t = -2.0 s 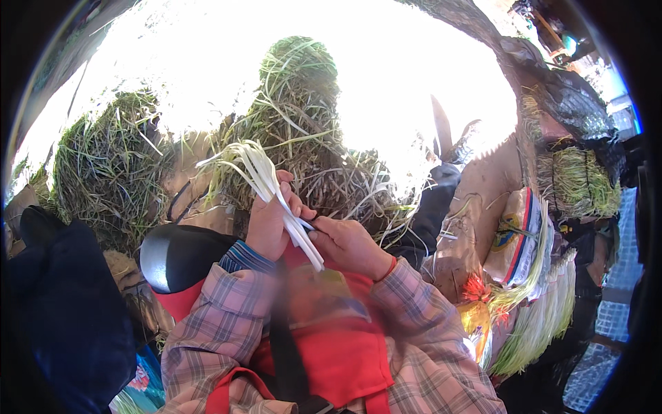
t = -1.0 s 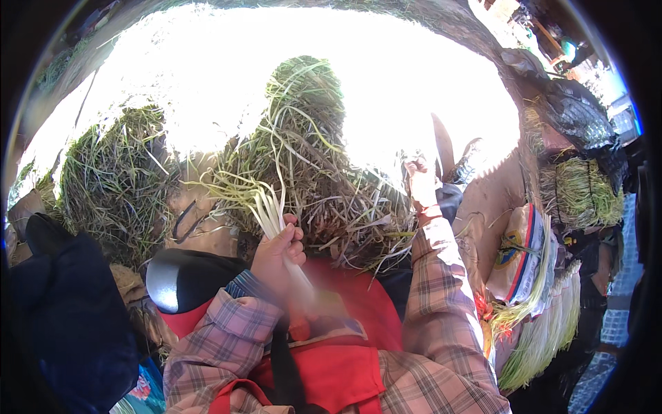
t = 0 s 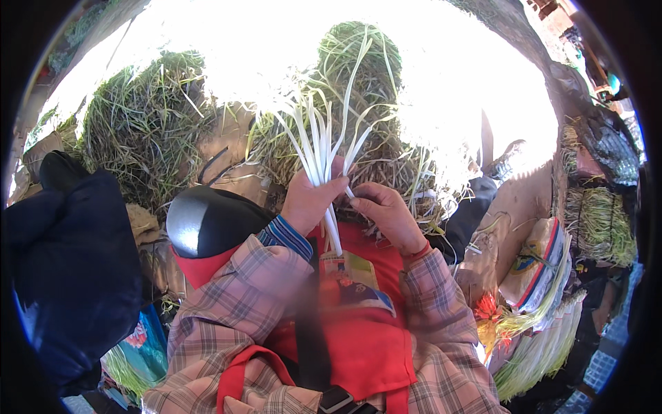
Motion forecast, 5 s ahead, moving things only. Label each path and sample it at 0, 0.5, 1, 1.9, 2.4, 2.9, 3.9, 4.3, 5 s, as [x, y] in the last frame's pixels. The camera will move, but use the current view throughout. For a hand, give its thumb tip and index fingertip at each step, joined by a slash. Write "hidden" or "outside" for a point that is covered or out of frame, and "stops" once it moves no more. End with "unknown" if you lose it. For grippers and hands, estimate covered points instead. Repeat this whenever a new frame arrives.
bunch of peeled white-green stalks: [320, 172] [326, 175] [322, 172] [271, 170] [282, 167] [284, 170] [317, 180] [278, 170] [284, 172]
single white-green stalk: [344, 178] [347, 178] [345, 177] [302, 153] [316, 160] [328, 164] [341, 162] [317, 168] hidden
left hand: [344, 180]/[344, 163] [345, 181]/[353, 171] [342, 180]/[351, 174] [276, 145]/[282, 142] [289, 146]/[290, 145] [306, 155]/[307, 155] [342, 180]/[330, 175] [286, 148]/[277, 151] [280, 150]/[286, 136]
right hand: [354, 200]/[349, 197] [352, 190]/[349, 194] [353, 190]/[342, 193] [503, 199]/[499, 201] [362, 187]/[368, 173] [410, 175]/[403, 179] [369, 187]/[374, 188] [413, 196]/[407, 196] [437, 156]/[433, 147]

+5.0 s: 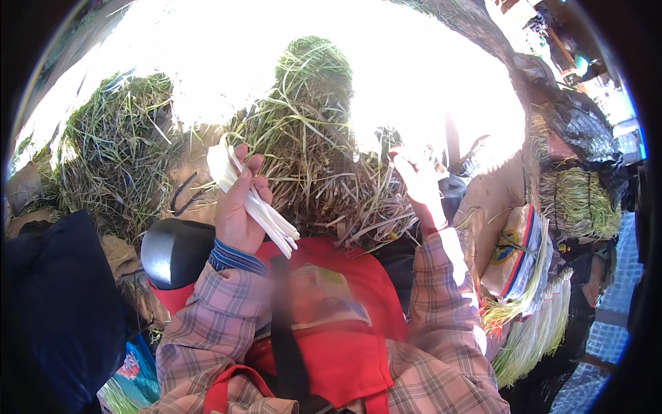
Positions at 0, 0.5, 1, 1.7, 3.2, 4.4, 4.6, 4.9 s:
bunch of peeled white-green stalks: [248, 197] [270, 193] [248, 183] [267, 185] [267, 189] [272, 190] [269, 187] [227, 188]
single white-green stalk: hidden hidden [314, 156] [306, 182] [303, 183] [303, 182] [297, 182] [275, 181]
left hand: [242, 175]/[247, 160] [281, 182]/[285, 175] [278, 175]/[266, 170] [295, 181]/[288, 175] [284, 178]/[280, 174] [296, 188]/[288, 182] [293, 188]/[284, 184] [237, 167]/[232, 165]
right hand: [398, 163]/[394, 155] [423, 119]/[422, 120] [351, 170]/[347, 156] [326, 190]/[327, 185] [315, 194]/[318, 179] [308, 192]/[313, 187] [307, 193]/[308, 188] [416, 193]/[414, 199]

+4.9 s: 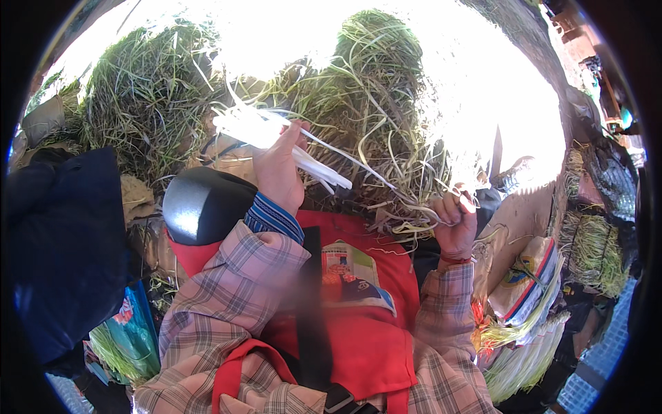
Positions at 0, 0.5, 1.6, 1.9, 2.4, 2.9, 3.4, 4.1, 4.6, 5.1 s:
bunch of peeled white-green stalks: [277, 146] [286, 151] [278, 147] [318, 155] [278, 141] [300, 141] [314, 148] [318, 155] [314, 150] [283, 147]
single white-green stalk: [333, 150] [345, 155] [337, 155] [337, 165] hidden hidden hidden hidden hidden hidden
single white-green stalk: hidden hidden hidden hidden hidden [370, 81] [339, 140] [349, 162] [347, 159] [323, 149]
left hand: [295, 125]/[287, 122] [301, 127]/[299, 121] [278, 121]/[280, 112] [348, 158]/[340, 143] [291, 126]/[294, 122] [326, 130]/[318, 127] [344, 146]/[334, 142] [343, 159]/[337, 146] [341, 154]/[331, 144] [287, 126]/[280, 121]
right hand: [467, 198]/[464, 203] [459, 195]/[463, 179] [370, 197]/[372, 192] [351, 184]/[355, 181] [360, 148]/[360, 144] [385, 101]/[386, 89] [365, 183]/[363, 175] [395, 166]/[392, 155] [358, 179]/[362, 176] [483, 215]/[478, 218]

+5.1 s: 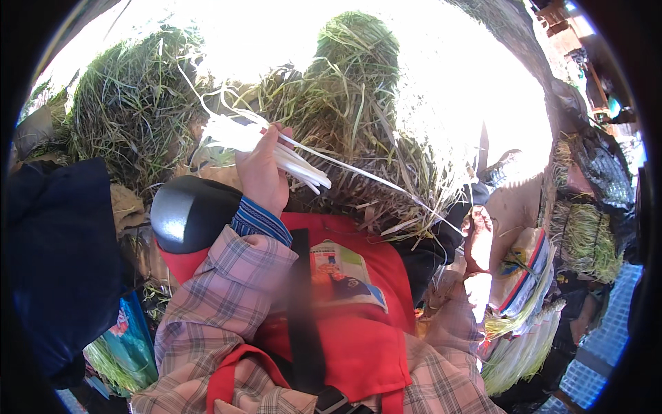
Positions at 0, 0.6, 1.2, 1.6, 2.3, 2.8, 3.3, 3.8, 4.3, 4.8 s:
bunch of peeled white-green stalks: [270, 151] [276, 158] [289, 159] [292, 152] [290, 158] [309, 150] [313, 151] [306, 151] [339, 151] [297, 148]
single white-green stalk: [310, 151] [311, 149] [346, 166] [353, 168] [323, 174] hidden hidden hidden hidden hidden
single white-green stalk: hidden hidden hidden hidden hidden hidden hidden hidden [368, 149] [341, 149]
left hand: [274, 129]/[267, 125] [290, 138]/[279, 134] [309, 149]/[297, 145] [312, 141]/[303, 133] [304, 143]/[298, 138] [331, 149]/[332, 141] [336, 153]/[330, 148] [329, 150]/[322, 146] [369, 163]/[361, 152] [312, 126]/[310, 121]
right hand: [472, 209]/[467, 212] [347, 175]/[351, 163] [420, 183]/[415, 183] [434, 199]/[440, 184] [385, 193]/[378, 177] [421, 95]/[431, 94] [415, 177]/[411, 149] [437, 156]/[444, 152] [390, 203]/[394, 187] [437, 198]/[437, 201]

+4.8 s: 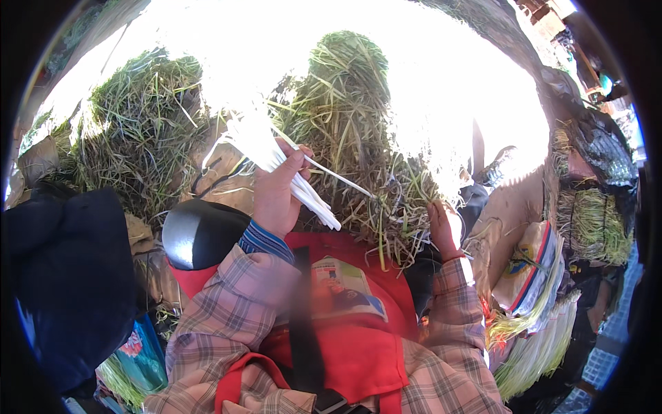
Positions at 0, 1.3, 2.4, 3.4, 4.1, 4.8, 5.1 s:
bunch of peeled white-green stalks: [282, 172] [268, 173] [310, 189] [319, 175] [277, 173] [247, 165] [260, 174]
single white-green stalk: hidden hidden hidden [381, 153] [331, 156] [300, 157] [295, 175]
left hand: [294, 150]/[292, 146] [277, 150]/[268, 153] [329, 181]/[322, 174] [350, 185]/[338, 173] [284, 151]/[278, 150] [243, 143]/[245, 130] [275, 154]/[274, 139]
right hand: [430, 205]/[431, 208] [402, 213]/[405, 216] [355, 208]/[358, 205] [398, 187]/[400, 177] [441, 178]/[441, 172] [416, 154]/[414, 131] [306, 190]/[301, 184]

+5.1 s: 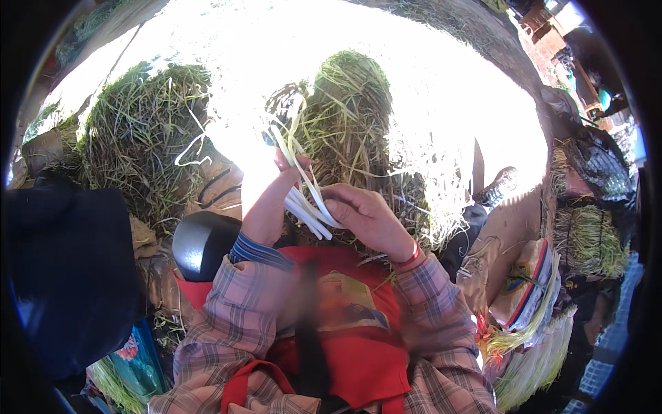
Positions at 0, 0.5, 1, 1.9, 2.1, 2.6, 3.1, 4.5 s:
bunch of peeled white-green stalks: [279, 188] [271, 175] [285, 190] [317, 198] [306, 193] [295, 191] [298, 187] [325, 190]
single white-green stalk: [313, 191] [328, 180] [330, 184] [333, 186] hidden hidden hidden hidden
left hand: [295, 170]/[294, 156] [297, 172]/[290, 161] [307, 177]/[293, 175] [338, 193]/[333, 181] [314, 175]/[314, 165] [299, 167]/[299, 161] [311, 172]/[307, 168] [348, 189]/[340, 181]
right hand: [325, 207]/[319, 200] [341, 204]/[335, 206] [414, 184]/[415, 188] [352, 216]/[363, 218] [368, 233]/[368, 228] [391, 211]/[405, 185] [419, 129]/[425, 120] [406, 158]/[411, 155]

